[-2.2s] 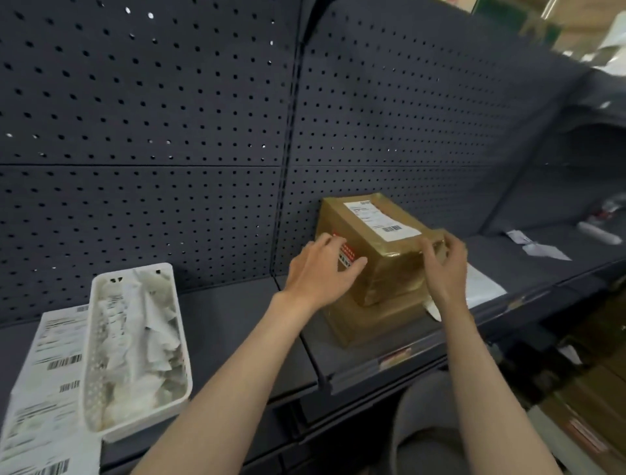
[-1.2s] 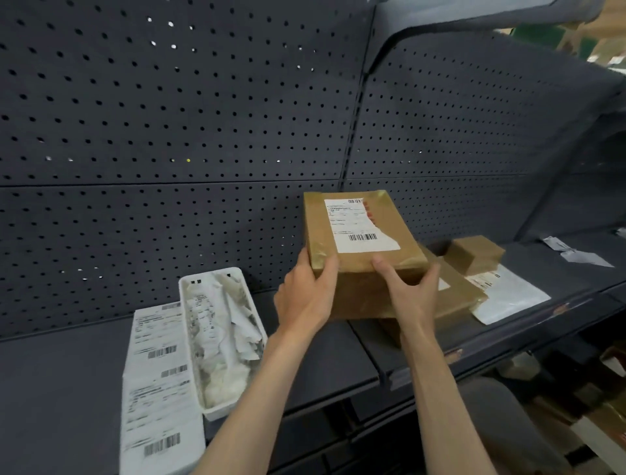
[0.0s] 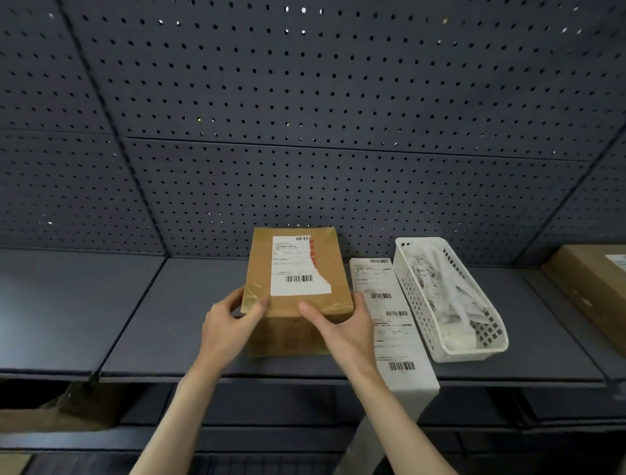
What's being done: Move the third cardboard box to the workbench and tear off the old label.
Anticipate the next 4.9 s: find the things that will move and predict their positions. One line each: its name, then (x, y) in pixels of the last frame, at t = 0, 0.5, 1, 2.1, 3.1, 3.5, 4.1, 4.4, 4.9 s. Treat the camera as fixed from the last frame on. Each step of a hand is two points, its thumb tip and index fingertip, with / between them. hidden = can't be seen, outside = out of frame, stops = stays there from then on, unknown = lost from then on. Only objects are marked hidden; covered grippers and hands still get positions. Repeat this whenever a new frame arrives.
old torn shipping label: (295, 265) (294, 265) (280, 257) (280, 257) (279, 257) (279, 253) (280, 260) stops
left hand: (270, 294)/(263, 288) (275, 305)/(259, 269) (289, 297)/(260, 250) (287, 300)/(263, 252) stops
right hand: (298, 308)/(330, 290) (302, 303)/(347, 279) (287, 281)/(288, 267) (273, 287)/(279, 294) (277, 282)/(275, 284) (274, 292)/(274, 296) (288, 272)/(289, 279) (293, 262)/(294, 269) (287, 271)/(288, 274)

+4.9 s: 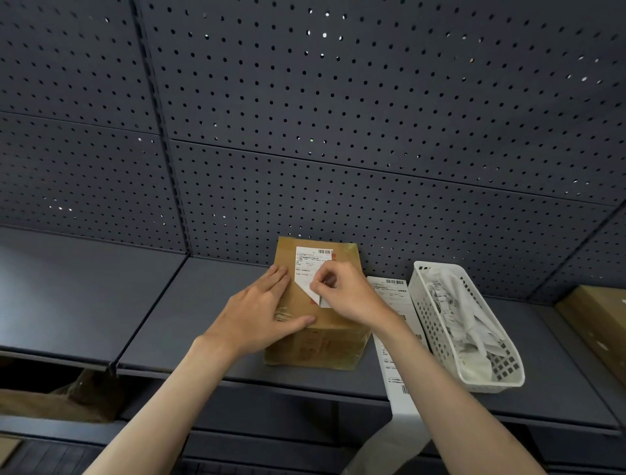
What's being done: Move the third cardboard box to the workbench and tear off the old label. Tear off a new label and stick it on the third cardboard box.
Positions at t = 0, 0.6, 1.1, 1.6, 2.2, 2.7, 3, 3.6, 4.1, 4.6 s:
old torn shipping label: (311, 271) (322, 273) (334, 270) (341, 269) (502, 232) (468, 284) (463, 312) (465, 308) (466, 317) hidden
left hand: (313, 314)/(288, 264) (315, 313)/(287, 264) (318, 314)/(288, 265) (318, 313)/(289, 265) (320, 314)/(289, 266) (320, 315)/(292, 266) (322, 316)/(292, 266) (319, 314)/(289, 265) (365, 310)/(353, 292) (419, 410)/(403, 385)
right hand: (311, 282)/(313, 286) (337, 264)/(339, 268) (355, 255)/(357, 259) (365, 254)/(366, 257) (525, 225)/(522, 231) (483, 302)/(481, 302) (457, 317)/(465, 312) (467, 314)/(475, 308) (460, 323)/(463, 309) (409, 402)/(402, 379)

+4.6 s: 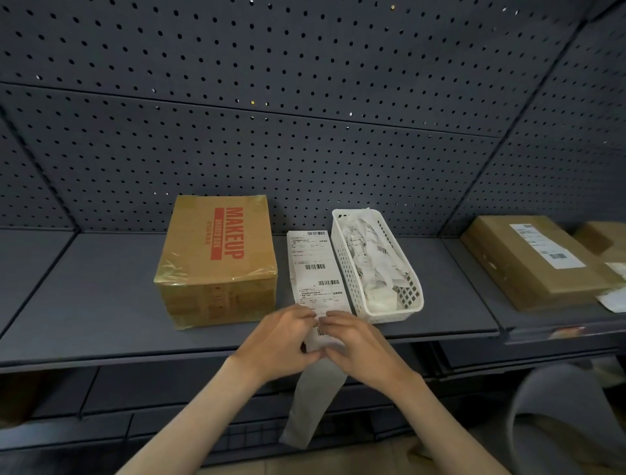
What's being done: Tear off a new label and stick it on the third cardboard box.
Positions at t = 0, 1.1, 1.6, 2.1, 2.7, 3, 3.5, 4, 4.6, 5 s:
new white shipping label: (324, 304) (325, 301) (328, 301) (350, 292) (388, 253) (416, 232) (398, 233) (341, 236) (289, 228) (261, 224)
left hand: (326, 347)/(316, 328) (327, 330)/(314, 331) (323, 333)/(319, 330) (314, 336)/(292, 348) (306, 330)/(292, 343) (304, 333)/(291, 343) (329, 339)/(291, 348) (311, 272)/(316, 278) (271, 222)/(279, 231) (233, 217)/(242, 219)
right hand: (323, 342)/(317, 322) (323, 317)/(321, 308) (328, 311)/(324, 315) (371, 270)/(364, 275) (435, 222)/(426, 223) (467, 208)/(460, 207) (426, 207)/(417, 207) (368, 213)/(360, 217) (278, 267)/(275, 263) (299, 216)/(304, 214)

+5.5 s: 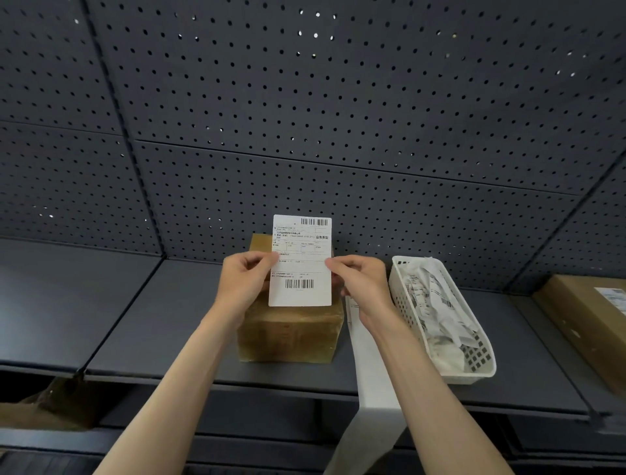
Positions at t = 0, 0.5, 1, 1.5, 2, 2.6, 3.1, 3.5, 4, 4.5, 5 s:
new white shipping label: (301, 261) (292, 264) (290, 268) stops
left hand: (275, 253)/(282, 260) (268, 251)/(263, 270) (266, 255)/(256, 273) (268, 260)/(256, 273) (272, 262)/(251, 270) (285, 268)/(287, 237) (281, 264)/(287, 236) (276, 265)/(276, 239) (276, 276)/(286, 253) (271, 284)/(284, 264) (273, 301)/(282, 278)
right hand: (329, 262)/(327, 262) (319, 266)/(314, 271) (316, 268)/(314, 274) (313, 268)/(313, 270) (313, 265)/(323, 267) (299, 260)/(292, 241) (301, 259)/(297, 244) (303, 259)/(304, 240) (300, 277)/(292, 261) (302, 285)/(293, 268) (309, 309)/(310, 290)

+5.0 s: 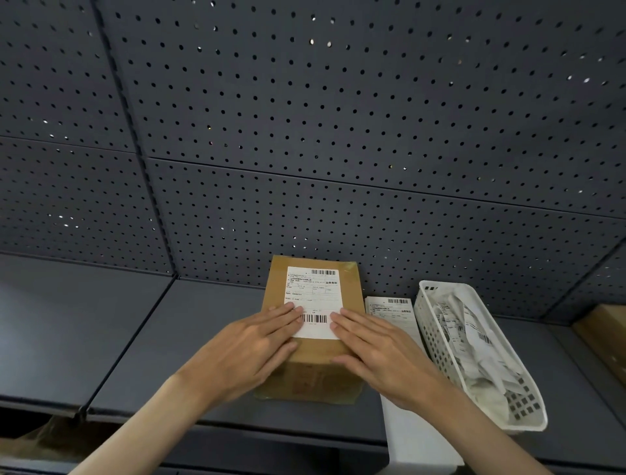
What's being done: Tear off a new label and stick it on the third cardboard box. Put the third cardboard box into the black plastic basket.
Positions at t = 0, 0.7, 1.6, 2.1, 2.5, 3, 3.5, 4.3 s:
taped cardboard box with red MAKEUP print: (313, 329) (313, 329) (311, 325) (214, 333) outside outside outside outside
new white shipping label: (313, 303) (313, 303) (311, 299) (207, 307) outside outside outside outside
left hand: (295, 341)/(304, 311) (278, 307)/(268, 280) (273, 298)/(289, 305) (145, 326)/(175, 328) outside outside outside outside
right hand: (336, 351)/(334, 324) (350, 320)/(359, 293) (351, 304)/(336, 306) (265, 299)/(245, 306) (12, 398)/(4, 411) outside outside outside

